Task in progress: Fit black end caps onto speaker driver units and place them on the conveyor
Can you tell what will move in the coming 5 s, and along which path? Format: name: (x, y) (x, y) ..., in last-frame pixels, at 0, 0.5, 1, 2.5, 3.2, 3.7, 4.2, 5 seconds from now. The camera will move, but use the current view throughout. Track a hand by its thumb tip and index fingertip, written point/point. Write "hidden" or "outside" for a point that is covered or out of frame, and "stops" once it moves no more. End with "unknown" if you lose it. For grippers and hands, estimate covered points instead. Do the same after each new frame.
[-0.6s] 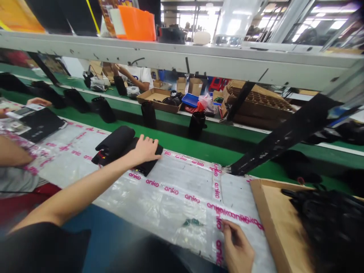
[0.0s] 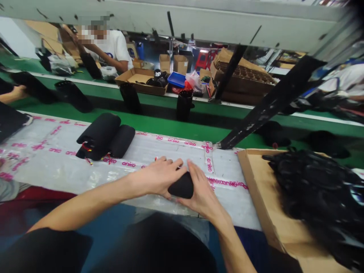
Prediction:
black cylindrical speaker unit with wires: (181, 184) (191, 172) (199, 178) (200, 178) (201, 178) (202, 178) (200, 178) (202, 181)
left hand: (169, 193)/(183, 171) (188, 183)/(185, 156) (197, 195)/(193, 161) (198, 189)/(195, 169) (202, 173)/(204, 162) (208, 173)/(209, 165) (199, 161)/(199, 165) (191, 172)/(187, 181)
right hand: (180, 199)/(188, 165) (190, 193)/(196, 168) (202, 194)/(209, 167) (204, 190)/(201, 190) (206, 191)/(201, 192) (212, 164)/(214, 168) (209, 169)/(211, 170) (203, 166)/(202, 170)

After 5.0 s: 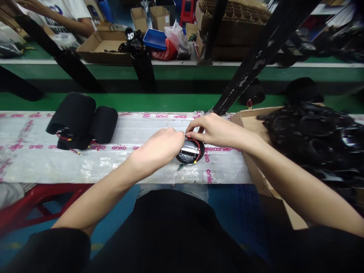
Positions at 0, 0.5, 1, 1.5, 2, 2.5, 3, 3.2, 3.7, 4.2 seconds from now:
left hand: (178, 143)/(176, 153) (183, 140)/(189, 136) (181, 143)/(179, 137) (179, 136)/(178, 137) (181, 137)/(180, 140) (181, 142)/(177, 148) (181, 141)/(175, 152) (182, 137)/(174, 147) (187, 134)/(181, 140) (189, 136)/(184, 140)
right hand: (191, 135)/(190, 140) (188, 136)/(188, 139) (189, 141)/(188, 134) (196, 134)/(191, 128) (193, 135)/(189, 136) (195, 137)/(189, 140) (190, 136)/(193, 144) (193, 136)/(194, 142) (200, 138)/(208, 151) (201, 141)/(209, 149)

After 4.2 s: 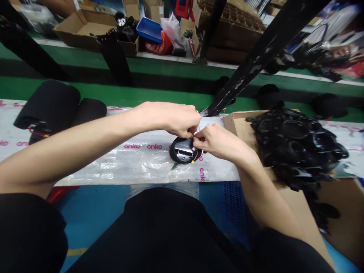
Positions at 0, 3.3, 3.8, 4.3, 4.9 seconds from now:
right hand: (198, 141)/(206, 149) (194, 155)/(191, 139) (244, 155)/(233, 154) unknown

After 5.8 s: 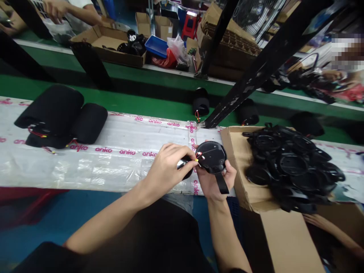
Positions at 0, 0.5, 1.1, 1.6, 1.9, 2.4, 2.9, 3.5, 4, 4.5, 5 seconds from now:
black cylindrical speaker unit with wires: (184, 167) (182, 165) (180, 164) (179, 166) (178, 165) (179, 166) (176, 167) (173, 165) (176, 162) (180, 162) (184, 161)
black end cap with strap: (212, 157) (216, 159) (203, 154) (202, 154) (198, 155) (195, 156) (191, 158) (170, 161) (175, 158) (182, 158) (189, 158)
left hand: (195, 161)/(194, 161) (193, 159)/(192, 160) (194, 159)/(194, 159) (193, 160)/(199, 159) (191, 158)/(195, 158) (191, 159)/(194, 159) (189, 164)/(191, 164) (171, 157)/(180, 150) (164, 164)/(170, 153) (168, 159)/(171, 152) (172, 157)/(179, 150)
right hand: (226, 157)/(208, 144) (225, 167)/(218, 144) (216, 166)/(212, 143) (217, 160)/(209, 141) (217, 163)/(209, 142) (210, 172)/(210, 144) (210, 171)/(204, 144) (164, 183)/(190, 144) (186, 170)/(193, 157) (185, 172)/(191, 159) (189, 170)/(193, 158)

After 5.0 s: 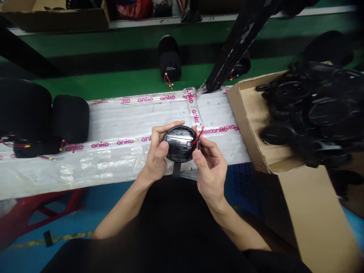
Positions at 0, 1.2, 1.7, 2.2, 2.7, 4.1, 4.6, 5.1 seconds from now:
black cylindrical speaker unit with wires: (180, 145) (177, 147) hidden (87, 3) outside stops
black end cap with strap: (180, 143) (176, 144) hidden outside outside stops
black cylindrical speaker unit with wires: (169, 59) (169, 59) (169, 59) (169, 59) (144, 39) (181, 138) (180, 142) (181, 145)
left hand: (167, 140)/(176, 128) (169, 167)/(167, 126) (133, 66)/(114, 45) (119, 56)/(113, 55) (159, 66)/(139, 55) (180, 148)/(176, 121) (184, 124)/(183, 134) (184, 128)/(184, 131)
right hand: (193, 150)/(196, 134) (196, 143)/(193, 136) (197, 139)/(194, 141) (200, 138)/(196, 142) (200, 141)/(196, 143) (187, 149)/(191, 126) (205, 135)/(197, 117) (196, 130)/(200, 146)

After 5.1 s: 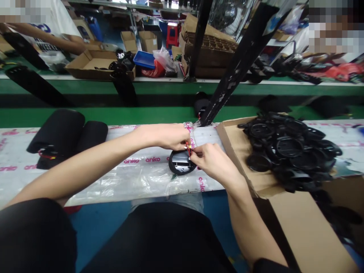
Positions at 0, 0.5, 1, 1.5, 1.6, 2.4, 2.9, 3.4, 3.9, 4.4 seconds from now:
black cylindrical speaker unit with wires: (183, 161) (180, 162) (181, 160) (184, 160) (184, 160) (189, 161) (189, 162) (189, 161) (192, 157) (184, 160)
black end cap with strap: (259, 162) (259, 162) (259, 162) (259, 162) (259, 162) (259, 162) (259, 162) (260, 160) (280, 159) (204, 171)
left hand: (185, 151)/(184, 153) (183, 149)/(173, 154) (180, 145)/(181, 147) (175, 160)/(175, 168) (175, 162)/(175, 171) (173, 152)/(169, 155) (176, 152)/(174, 155) (186, 175)/(175, 159) (182, 158)/(183, 158) (193, 158)/(189, 158)
right hand: (193, 153)/(196, 166) (198, 158)/(194, 164) (197, 157)/(195, 163) (192, 156)/(192, 160) (191, 155)/(191, 160) (193, 156)/(191, 162) (192, 157)/(192, 167) (262, 161)/(263, 154) (276, 156)/(279, 157) (214, 171)/(209, 158)

